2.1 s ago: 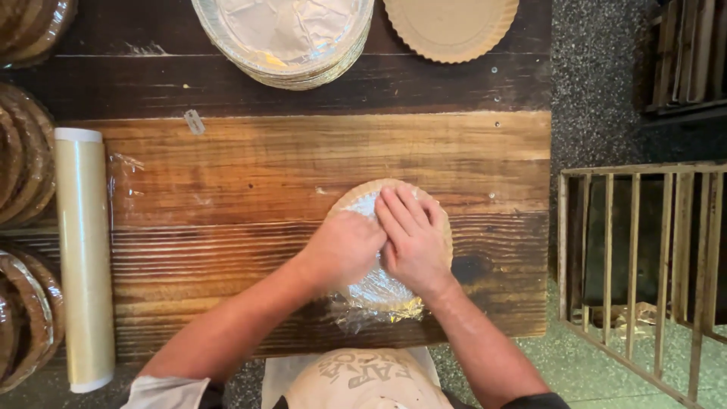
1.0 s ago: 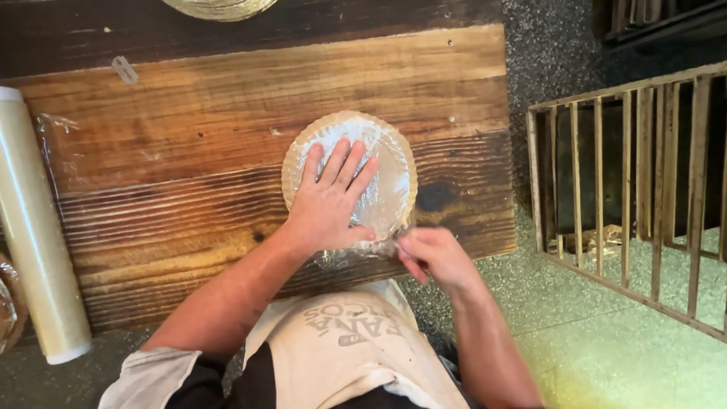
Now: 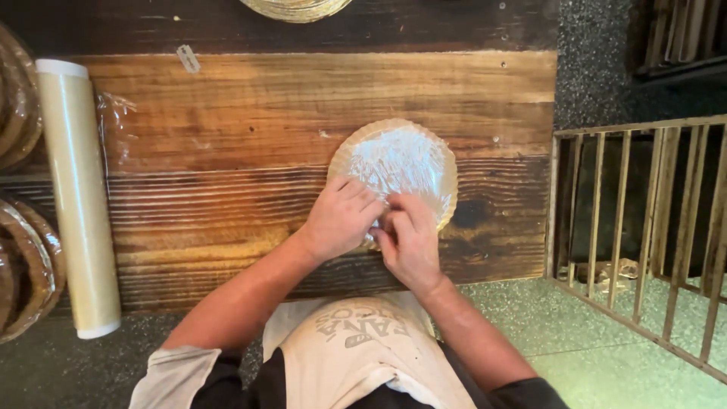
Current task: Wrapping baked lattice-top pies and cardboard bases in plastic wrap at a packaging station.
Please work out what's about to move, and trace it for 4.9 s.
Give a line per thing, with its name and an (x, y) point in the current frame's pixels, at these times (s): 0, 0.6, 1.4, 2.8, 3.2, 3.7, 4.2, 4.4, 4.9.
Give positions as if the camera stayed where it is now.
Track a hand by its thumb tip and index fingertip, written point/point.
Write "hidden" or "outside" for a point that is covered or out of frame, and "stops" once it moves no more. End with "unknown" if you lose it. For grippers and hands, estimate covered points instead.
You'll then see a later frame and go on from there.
lattice pie wrapped on a cardboard base: (393, 184) (431, 243) outside outside stops
roll of plastic wrap: (80, 199) (80, 199) (80, 199) (159, 209) (328, 190) (465, 169) (491, 174) (487, 180) (237, 200)
sheet of clear plastic wrap: hidden hidden hidden (125, 219) (374, 194) (544, 175) (614, 172) (572, 107) (461, 170)
left hand: (383, 216)/(372, 211) (420, 291)/(413, 208) outside (214, 302)/(219, 292) (400, 276)/(405, 292) (543, 256)/(557, 278) (536, 178)/(542, 126) (570, 175)/(599, 105) (261, 238)/(218, 217)
right hand: (370, 227)/(385, 226) (414, 214)/(452, 163) (171, 209)/(162, 179) (165, 122)/(158, 104) (399, 106)/(398, 107) (553, 88)/(552, 91) (646, 71)/(625, 53) (592, 90)/(572, 73) (579, 88)/(579, 74)

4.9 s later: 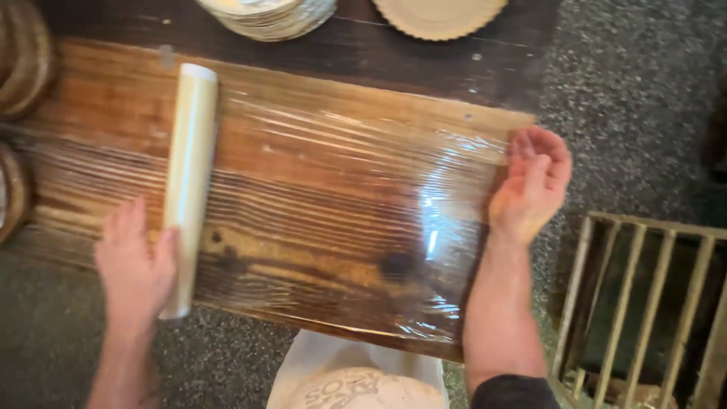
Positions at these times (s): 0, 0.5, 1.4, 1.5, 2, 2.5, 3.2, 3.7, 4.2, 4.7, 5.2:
roll of plastic wrap: (186, 191) (126, 157) (204, 168) (150, 175) stops
diamond lattice pie: outside outside outside outside outside outside hidden hidden (307, 209) stops
aluminium foil pie tin: outside outside outside outside outside outside outside (314, 210) outside outside outside
fluted cardboard base: (438, 11) (438, 11) (438, 11) (438, 11) (438, 11) (438, 11) (438, 11) (438, 11) (438, 11) (438, 11) outside
sheet of clear plastic wrap: (352, 210) (332, 210) (320, 183) (318, 206) stops
left hand: (169, 230)/(138, 199) (127, 202)/(92, 171) (37, 285)/(49, 224) outside outside outside outside (217, 244)/(228, 240) outside outside (106, 195)/(86, 164)
right hand: (542, 154)/(547, 139) (564, 157)/(560, 139) (471, 148)/(478, 136) (434, 152)/(436, 147) outside outside outside (367, 219)/(378, 187) outside outside outside/(388, 3)

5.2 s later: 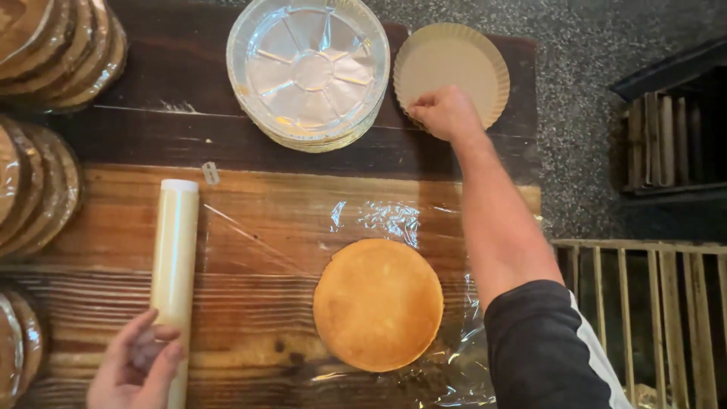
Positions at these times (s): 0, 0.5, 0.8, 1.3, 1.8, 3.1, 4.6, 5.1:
roll of plastic wrap: (173, 298) (173, 298) (173, 298) (173, 298) (173, 298) (173, 298) (158, 303) (148, 303)
fluted cardboard base: (451, 77) (450, 80) (447, 82) (450, 84) (471, 67) (380, 312) (378, 301) (378, 301)
razor blade: (210, 174) (210, 174) (210, 174) (210, 174) (210, 174) (210, 174) (233, 181) (214, 173)
left hand: (177, 342)/(150, 311) (196, 356)/(177, 325) (190, 366)/(174, 334) (189, 393)/(175, 356) (194, 378)/(203, 353) (310, 314)/(293, 275) (144, 292)/(105, 227) (142, 292)/(99, 229)
right hand: (412, 112)/(414, 116) (408, 112)/(414, 120) (437, 89)/(440, 92) (465, 92)/(503, 65) (542, 52)/(545, 53) (433, 323)/(445, 294) (227, 189)/(235, 185) (207, 184)/(220, 186)

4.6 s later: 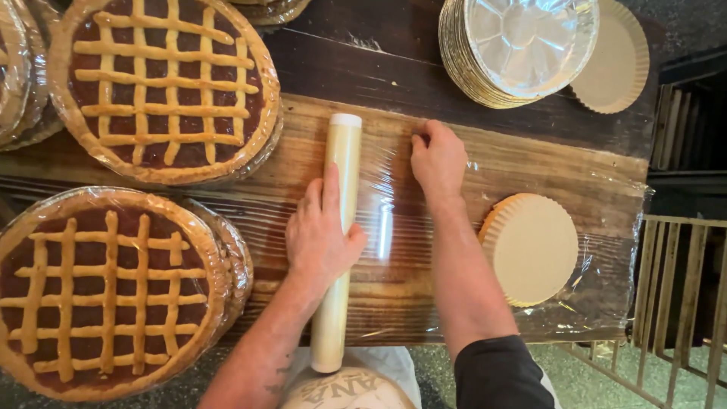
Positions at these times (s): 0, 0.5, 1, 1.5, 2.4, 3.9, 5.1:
roll of plastic wrap: (336, 242) (339, 241) (333, 239) (337, 239) (417, 193) stops
razor blade: (424, 132) (394, 121) (391, 111) (388, 101) stops
sheet of clear plastic wrap: (505, 244) (505, 244) (505, 244) (505, 244) (515, 244) (519, 261) (491, 265)
left hand: (356, 230)/(332, 165) (352, 230)/(328, 167) (350, 229)/(325, 166) (355, 230)/(330, 163) (365, 172)/(379, 142) (579, 190)/(564, 191) (660, 220)/(658, 223)
right hand: (416, 139)/(420, 135) (388, 131)/(394, 135) (406, 266)/(409, 265) (395, 108)/(413, 118) (398, 180)/(383, 187) (564, 346)/(566, 342) (628, 327)/(628, 326)

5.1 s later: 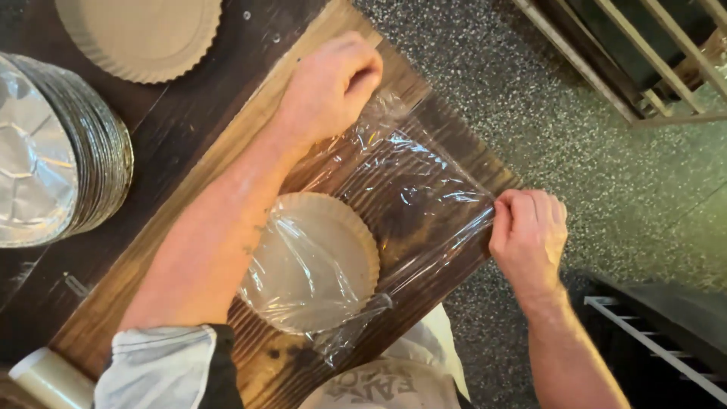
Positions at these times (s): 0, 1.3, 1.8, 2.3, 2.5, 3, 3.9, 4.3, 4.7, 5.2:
diamond lattice pie: (307, 264) (307, 264) (307, 264) (299, 257) (298, 254) (302, 255) (297, 263) (302, 250) (305, 245) (309, 245)
fluted cardboard base: (307, 264) (307, 264) (307, 264) (295, 259) (295, 255) (299, 257) (294, 265) (300, 252) (303, 247) (306, 247)
sheet of clear plastic wrap: (375, 222) (327, 258) (297, 265) (286, 264) (278, 270) (277, 275) (279, 286) (315, 264) (308, 266) (315, 262)
left hand: (371, 77)/(370, 85) (250, 121)/(279, 128) (206, 223)/(220, 222) (275, 263)/(250, 241) (275, 259)/(258, 243) (245, 221)/(247, 223) (252, 256)/(229, 226) (334, 311)/(264, 254) (345, 310)/(276, 244) (344, 307)/(276, 241)
right hand: (504, 202)/(501, 204) (476, 312)/(469, 320) (344, 365)/(353, 358) (262, 169)/(280, 166) (257, 226)/(252, 220) (267, 243)/(244, 219) (268, 257)/(267, 265) (379, 274)/(388, 263) (377, 304)/(383, 315) (391, 280)/(389, 276)

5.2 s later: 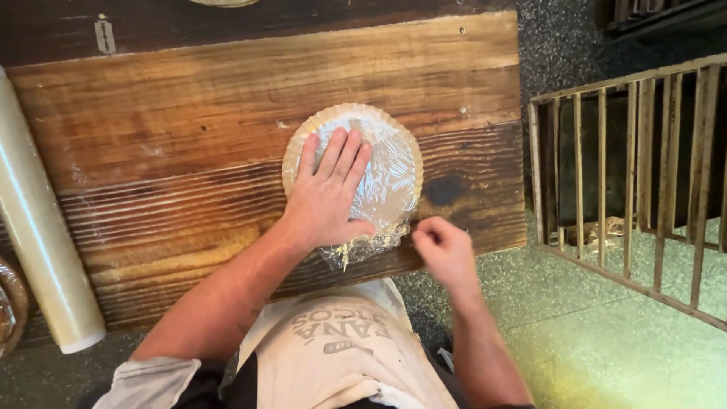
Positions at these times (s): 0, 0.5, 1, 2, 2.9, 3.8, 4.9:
roll of plastic wrap: (36, 212) (36, 212) (36, 212) (36, 212) (36, 212) (36, 212) (29, 242)
diamond lattice pie: (352, 170) (352, 169) (350, 170) (355, 169) (264, 241) outside outside
sheet of clear plastic wrap: (358, 185) (357, 185) (353, 183) (354, 169) (262, 243) outside outside
left hand: (372, 231)/(366, 145) (372, 232)/(365, 146) (368, 230)/(364, 146) (355, 204)/(326, 118) (179, 249)/(181, 211) outside (111, 335)/(89, 332)
right hand: (416, 233)/(416, 229) (423, 236)/(423, 235) (389, 216)/(384, 234) (332, 214)/(375, 155) (281, 175)/(287, 142) (146, 211)/(135, 180) outside

